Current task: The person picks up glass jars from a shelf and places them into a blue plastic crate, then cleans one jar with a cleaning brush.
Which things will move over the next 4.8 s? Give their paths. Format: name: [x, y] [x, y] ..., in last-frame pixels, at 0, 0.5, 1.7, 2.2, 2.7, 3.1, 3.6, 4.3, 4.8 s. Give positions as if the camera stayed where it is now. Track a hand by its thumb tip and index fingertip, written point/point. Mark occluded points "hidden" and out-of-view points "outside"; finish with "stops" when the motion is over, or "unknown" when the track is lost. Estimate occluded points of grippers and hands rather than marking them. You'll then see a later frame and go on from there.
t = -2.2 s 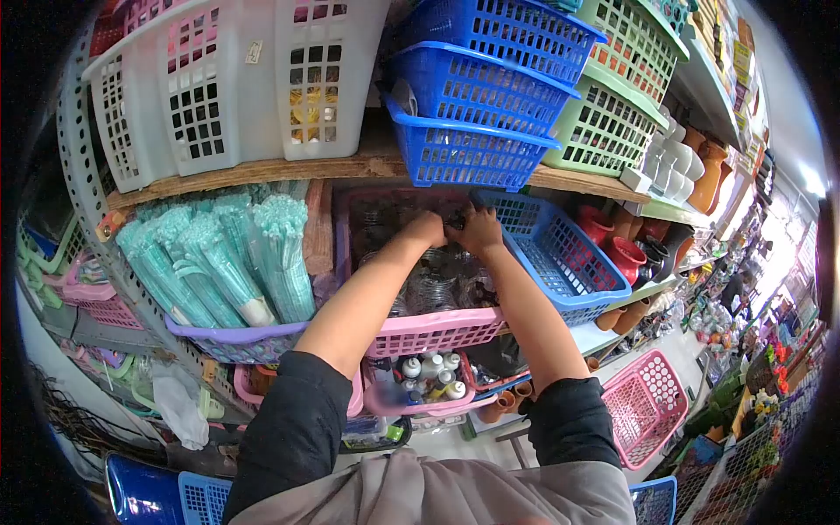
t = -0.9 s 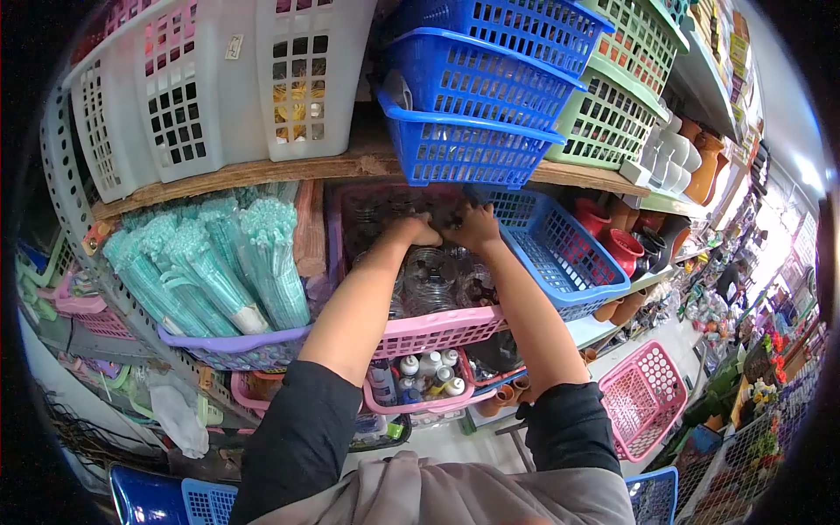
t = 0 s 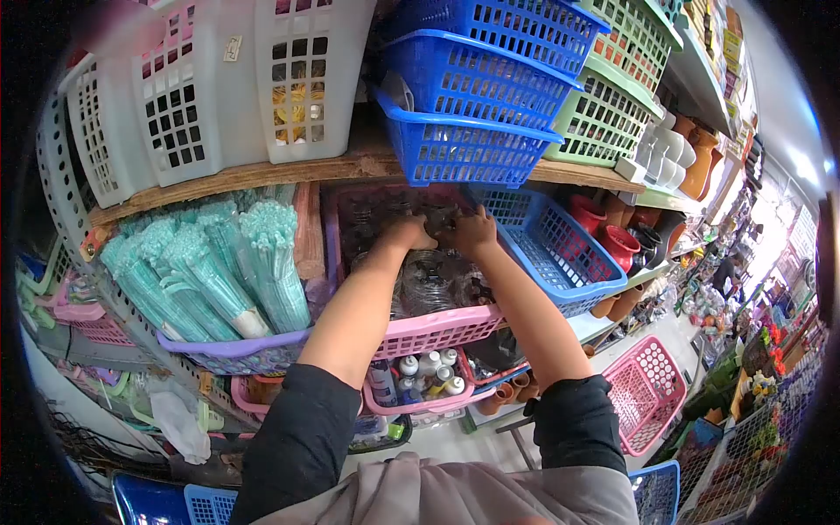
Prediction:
grey fluffy duster brush: hidden hidden hidden [681, 501] [652, 511] outside outside outside [668, 523]
clear glass jar: hidden hidden hidden hidden hidden [646, 510] [640, 507] [684, 494] [686, 482]
left hand: [431, 248]/[422, 218] [432, 249]/[424, 217] [552, 268]/[553, 231] [652, 467]/[658, 456] [641, 507]/[643, 502] [630, 512]/[637, 507] [618, 519]/[639, 504] [688, 485]/[682, 494] [695, 464]/[688, 479]
right hand: [436, 235]/[455, 213] [444, 239]/[452, 228] [587, 310]/[586, 304] [656, 485]/[655, 485] outside outside outside outside outside

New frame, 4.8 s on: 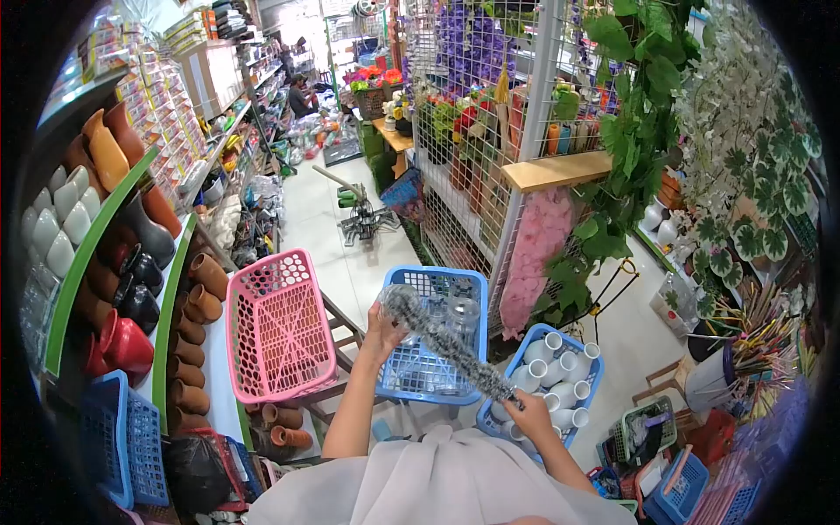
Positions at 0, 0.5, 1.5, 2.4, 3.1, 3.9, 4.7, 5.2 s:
grey fluffy duster brush: [449, 345] [452, 356] [465, 344] [441, 335] [429, 340] [427, 316] [408, 356] [408, 356]
clear glass jar: [395, 310] [377, 308] [398, 327] [395, 311] [408, 329] [359, 354] [235, 467] outside
left hand: [369, 298]/[399, 293] [353, 306]/[382, 297] [386, 333]/[393, 306] [381, 314]/[392, 303] [378, 321]/[418, 309] [333, 357]/[372, 345] [233, 481]/[239, 452] outside
right hand: [502, 404]/[509, 395] [504, 409]/[511, 407] [509, 396]/[514, 398] [487, 395]/[494, 392] [479, 390]/[491, 386] [459, 363]/[472, 359] [275, 497]/[240, 451] outside/[155, 514]

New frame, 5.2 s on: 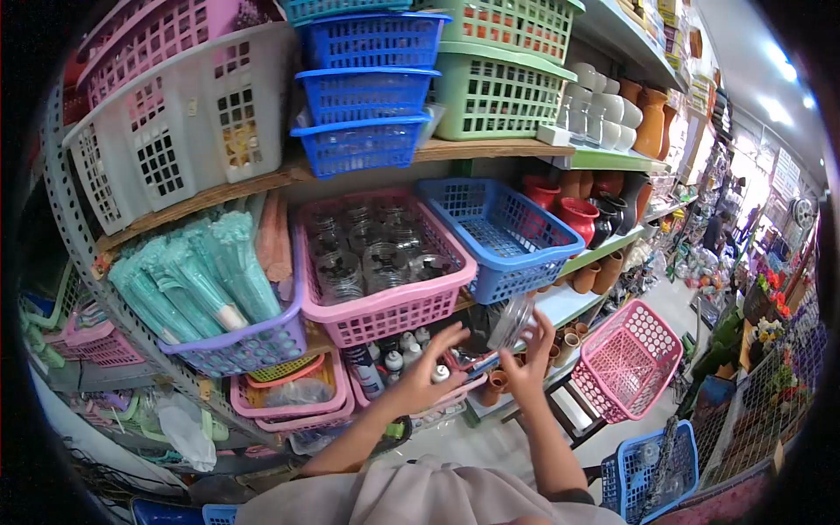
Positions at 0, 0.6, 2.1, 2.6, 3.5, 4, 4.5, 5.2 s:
clear glass jar: [512, 323] [415, 232] [407, 245] [407, 248] [412, 245] hidden hidden hidden
left hand: [464, 376]/[458, 327] [371, 281]/[362, 259] [398, 278]/[389, 242] [397, 279]/[390, 238] [405, 272]/[403, 239] [430, 241]/[429, 202] [625, 402]/[638, 390] [648, 479]/[651, 475]
right hand: [496, 352]/[537, 311] [416, 251]/[424, 205] [406, 251]/[418, 220] [405, 257]/[422, 231] [419, 235]/[432, 236] [455, 236]/[460, 231] [640, 415]/[642, 412] [637, 511]/[645, 512]

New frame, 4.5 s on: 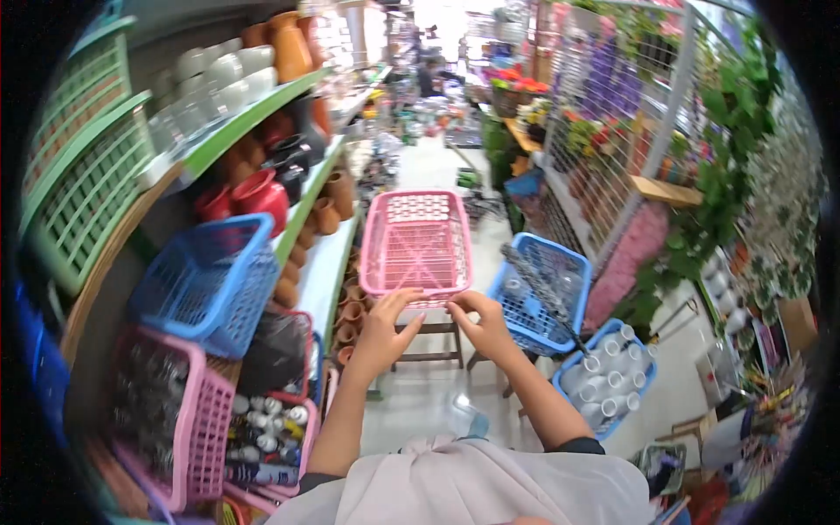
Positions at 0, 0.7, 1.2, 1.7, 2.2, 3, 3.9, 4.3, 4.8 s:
grey fluffy duster brush: [539, 289] [537, 284] [592, 289] [595, 308] [606, 296] [583, 299] [588, 294] [591, 298] [569, 296]
clear glass jar: hidden [546, 273] [546, 273] [549, 269] [548, 264] [558, 245] [550, 262] [552, 247] [540, 249]
left hand: [420, 318]/[421, 297] [537, 307]/[536, 301] [541, 286]/[541, 278] [550, 290]/[548, 270] [552, 276]/[543, 256] [548, 239]/[558, 246] [553, 275]/[543, 252] [534, 245]/[544, 236] [530, 245]/[532, 240]
right hand: [452, 307]/[452, 302] [561, 329]/[569, 322] [595, 347]/[600, 347] [587, 362]/[594, 360] [594, 343]/[604, 345] [610, 354]/[616, 353] [623, 344]/[630, 342] [617, 345]/[622, 345] [601, 347]/[606, 346]

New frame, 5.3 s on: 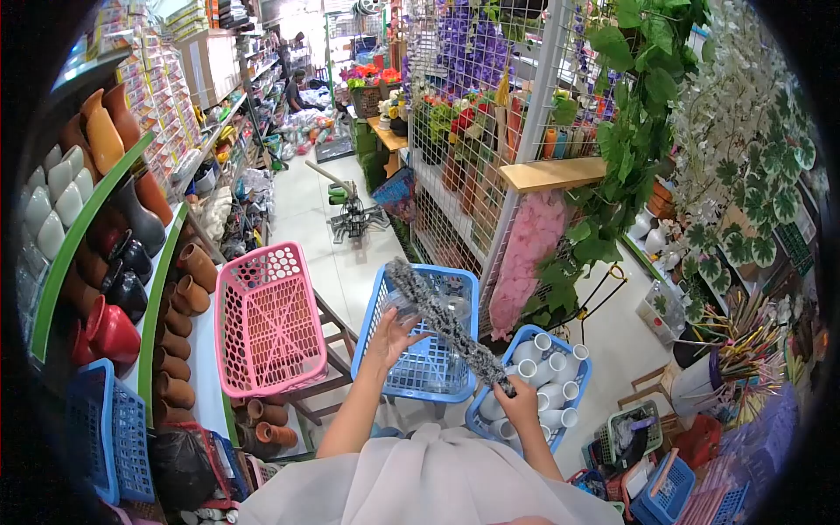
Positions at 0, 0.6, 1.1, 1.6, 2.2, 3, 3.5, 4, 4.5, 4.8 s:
grey fluffy duster brush: [449, 327] [416, 331] [448, 298] [406, 326] [399, 342] stops
clear glass jar: [402, 308] [407, 311] [392, 319] [335, 347] [253, 424] hidden hidden hidden hidden hidden
left hand: [393, 310]/[401, 296] [373, 302]/[417, 299] [361, 315]/[401, 316] [305, 347]/[338, 341] [254, 440]/[233, 409] unknown
right hand: [494, 386]/[504, 381] [473, 382]/[485, 375] [474, 362]/[484, 361] [440, 361]/[454, 345] [276, 451]/[240, 391] unknown

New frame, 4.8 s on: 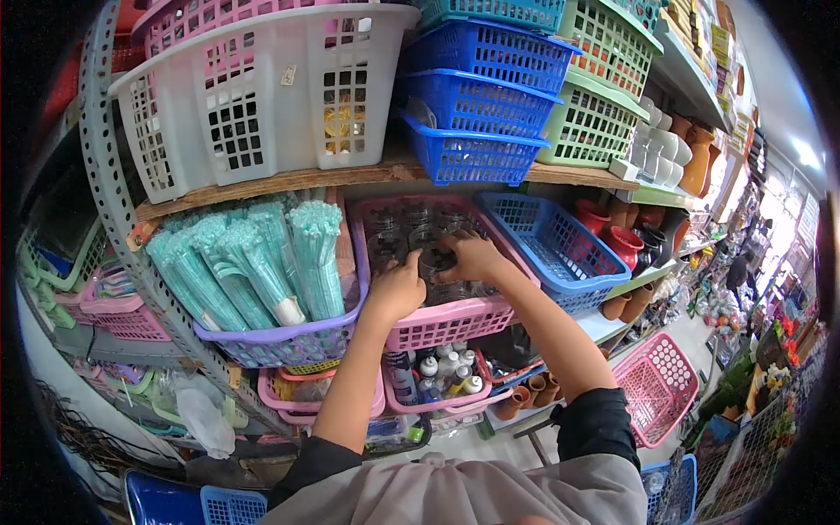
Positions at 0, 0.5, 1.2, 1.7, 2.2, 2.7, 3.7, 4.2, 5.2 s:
grey fluffy duster brush: [667, 487] [667, 487] [667, 487] [665, 493] [679, 497] outside [674, 493] [675, 505] [670, 499]
clear glass jar: [437, 259] [477, 268] hidden hidden hidden hidden hidden hidden hidden
clear glass jar: hidden hidden hidden [631, 522] [631, 522] outside [689, 474] [692, 473] [700, 438]
left hand: [414, 281]/[412, 251] [432, 266]/[435, 241] [649, 418]/[658, 414] [676, 477]/[680, 477] [645, 512]/[648, 513] outside [684, 475]/[685, 471] [680, 473]/[685, 470] [692, 440]/[694, 437]
right hand: [439, 285]/[441, 242] [531, 270]/[531, 261] [669, 463]/[664, 462] outside outside outside outside outside outside

